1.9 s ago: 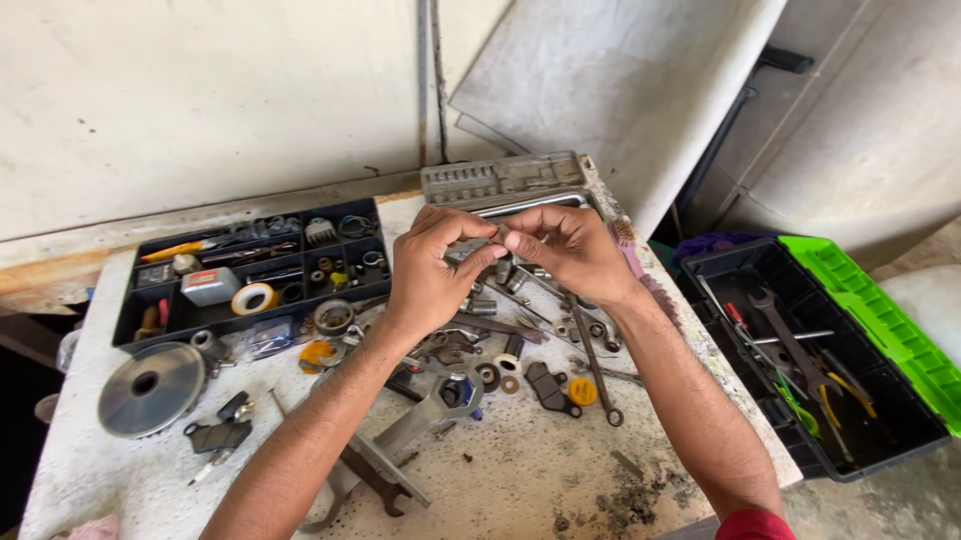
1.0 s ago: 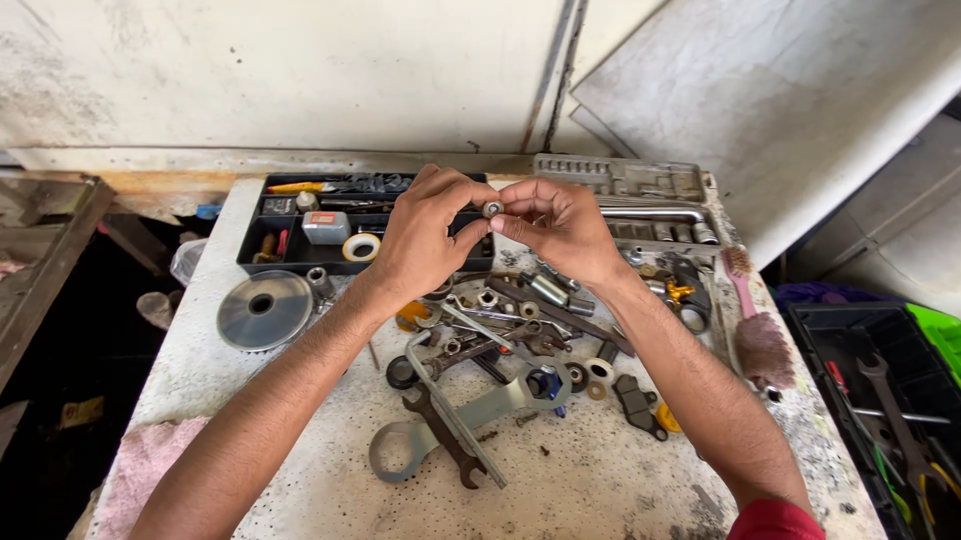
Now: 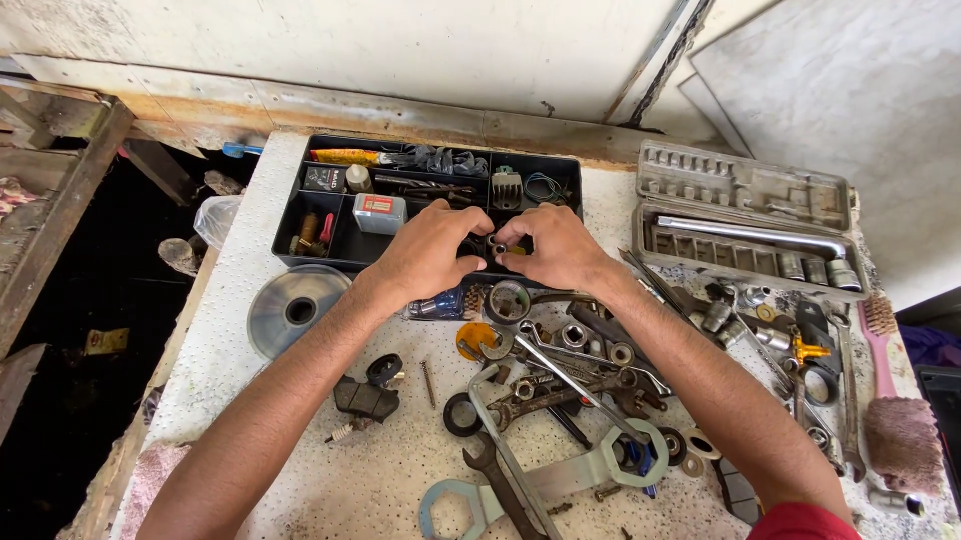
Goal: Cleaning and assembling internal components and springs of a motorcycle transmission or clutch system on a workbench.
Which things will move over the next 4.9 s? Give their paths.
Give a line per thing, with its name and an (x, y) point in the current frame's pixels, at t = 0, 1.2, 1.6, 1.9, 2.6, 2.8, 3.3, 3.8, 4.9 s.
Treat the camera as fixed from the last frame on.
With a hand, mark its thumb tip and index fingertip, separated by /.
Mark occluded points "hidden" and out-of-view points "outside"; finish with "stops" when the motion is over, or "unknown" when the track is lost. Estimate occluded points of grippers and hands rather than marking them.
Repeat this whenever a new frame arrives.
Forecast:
cream-rimmed roller weight: (620, 354) (620, 354) (620, 354) (620, 354) (620, 354) (620, 354) (624, 360) (658, 377) hidden
left hand: (479, 268)/(483, 232) (628, 319)/(650, 283) (755, 359)/(776, 326) (751, 370)/(761, 349) (650, 373)/(655, 353) (631, 341)/(638, 343) (593, 336)/(602, 336) (563, 348)/(571, 335) (497, 373)/(494, 357)
right hand: (503, 260)/(503, 247) (767, 348)/(778, 320) (912, 396)/(925, 372) (866, 408)/(862, 381) (718, 411)/(709, 392) (688, 416)/(665, 381) (649, 386)/(619, 364) (687, 399)/(650, 381) (556, 377)/(568, 357)

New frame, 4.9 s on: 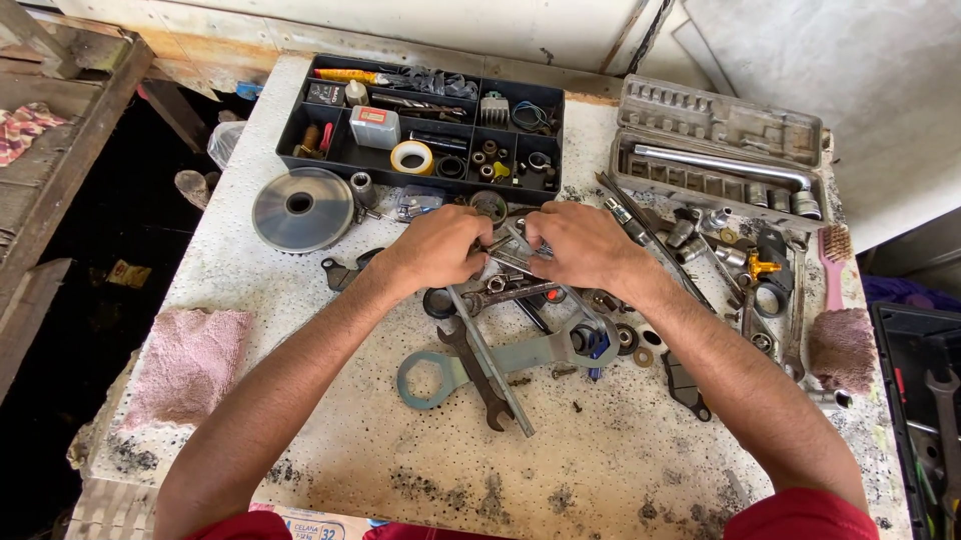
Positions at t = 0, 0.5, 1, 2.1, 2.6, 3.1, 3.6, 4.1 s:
small hooked metal spring: hidden hidden hidden hidden hidden (613, 200) (644, 168) (636, 181)
left hand: (481, 261)/(479, 247) (484, 265)/(486, 253) (481, 279)/(476, 273) (472, 229)/(481, 227) (491, 217)/(495, 214) (595, 202)/(603, 190) (623, 169)/(632, 159) (615, 175)/(625, 178)
right hand: (534, 267)/(545, 248) (536, 278)/(522, 271) (528, 279)/(515, 272) (511, 285)/(506, 278) (533, 255)/(538, 251) (637, 194)/(632, 193) (676, 178)/(663, 150) (676, 174)/(659, 186)

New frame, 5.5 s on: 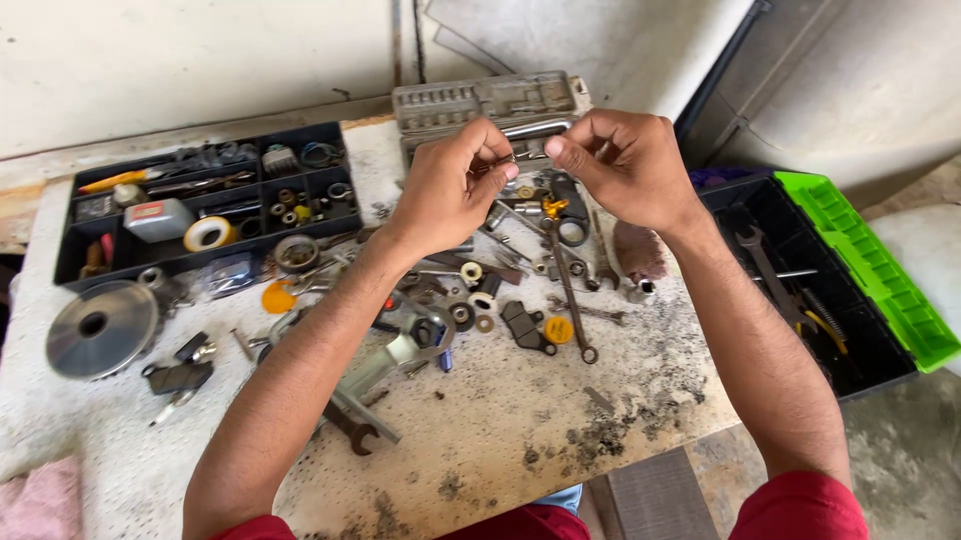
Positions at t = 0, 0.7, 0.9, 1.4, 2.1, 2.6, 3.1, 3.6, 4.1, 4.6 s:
small hooked metal spring: (522, 154) (599, 146) (590, 152) (553, 125) (338, 152) (250, 186) (241, 197) (209, 184) (226, 201) (393, 150)
pink wire brush: hidden (614, 170) (614, 169) (644, 152) (408, 152) (304, 201) (243, 178) (266, 168) (329, 169) (436, 134)
left hand: (517, 169)/(503, 157) (603, 157)/(604, 141) (599, 161)/(599, 142) (557, 132)/(553, 122) (336, 175)/(335, 173) (253, 208)/(256, 207) (245, 210)/(243, 208) (204, 208)/(215, 204) (216, 227)/(227, 217) (383, 166)/(399, 151)
right hand: (554, 148)/(568, 161) (614, 197)/(636, 195) (617, 196)/(638, 205) (642, 167)/(650, 177) (423, 165)/(416, 193) (317, 212)/(349, 219) (262, 194)/(300, 209) (286, 184)/(319, 199) (351, 186)/(376, 202) (461, 157)/(468, 168)

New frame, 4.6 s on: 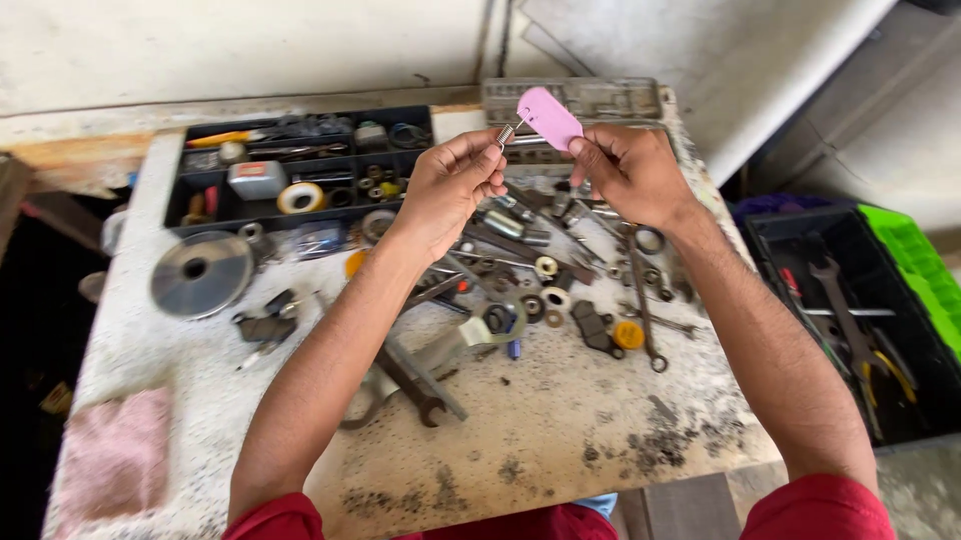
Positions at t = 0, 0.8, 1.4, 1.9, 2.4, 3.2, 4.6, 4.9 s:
small hooked metal spring: (505, 135) (674, 130) (638, 125) (593, 137) (454, 162) (396, 194) (679, 179) (668, 172)
pink wire brush: (554, 123) (712, 186) (700, 183) (694, 190) (689, 198) stops
small dirty pink rag: (710, 265) (710, 265) (710, 265) (710, 265) (710, 265) (710, 265) (688, 249) (700, 226)
left hand: (494, 149)/(508, 137) (662, 142)/(667, 137) (631, 135)/(637, 129) (579, 144)/(581, 136) (425, 160)/(438, 173) (360, 183)/(384, 186) (681, 187)/(681, 178) (667, 180)/(667, 170)
right hand: (572, 148)/(572, 160) (715, 200)/(719, 203) (701, 196)/(713, 196) (637, 134)/(625, 120) (478, 169)/(475, 183) (425, 198)/(416, 209) (691, 248)/(738, 263) (713, 229)/(721, 225)

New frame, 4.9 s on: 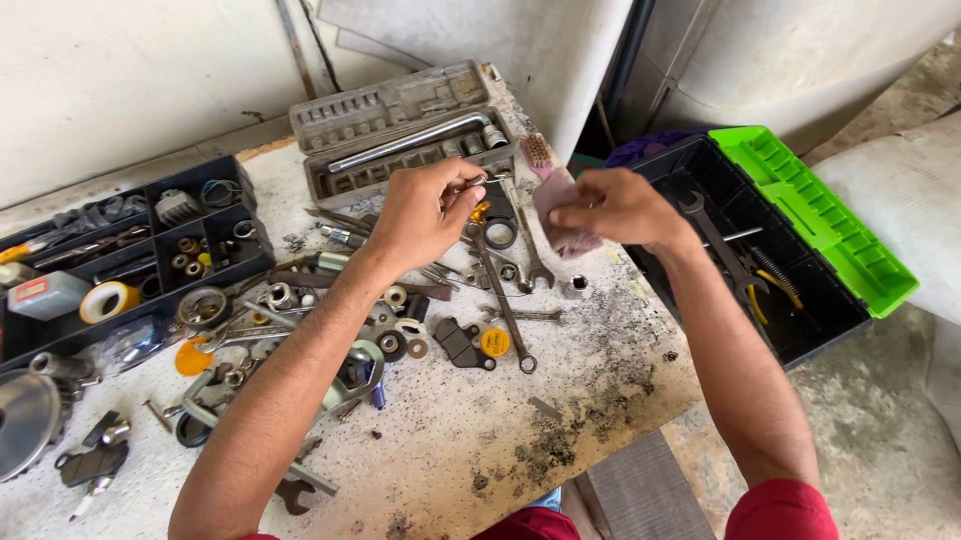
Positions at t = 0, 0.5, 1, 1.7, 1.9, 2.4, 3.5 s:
small hooked metal spring: (479, 180) (360, 208) (247, 258) hidden hidden hidden hidden
small dirty pink rag: (562, 210) (422, 187) (299, 216) (278, 236) (282, 235) (268, 248) (271, 249)
left hand: (480, 190)/(479, 177) (365, 223)/(341, 221) (240, 263)/(243, 257) (192, 258)/(214, 296) (200, 267)/(205, 291) (190, 258)/(218, 297) (163, 284)/(177, 301)
right hand: (559, 220)/(571, 210) (387, 203)/(383, 171) (250, 242)/(259, 238) (244, 265)/(208, 237) (251, 263)/(215, 235) (262, 258)/(187, 237) (247, 273)/(194, 250)

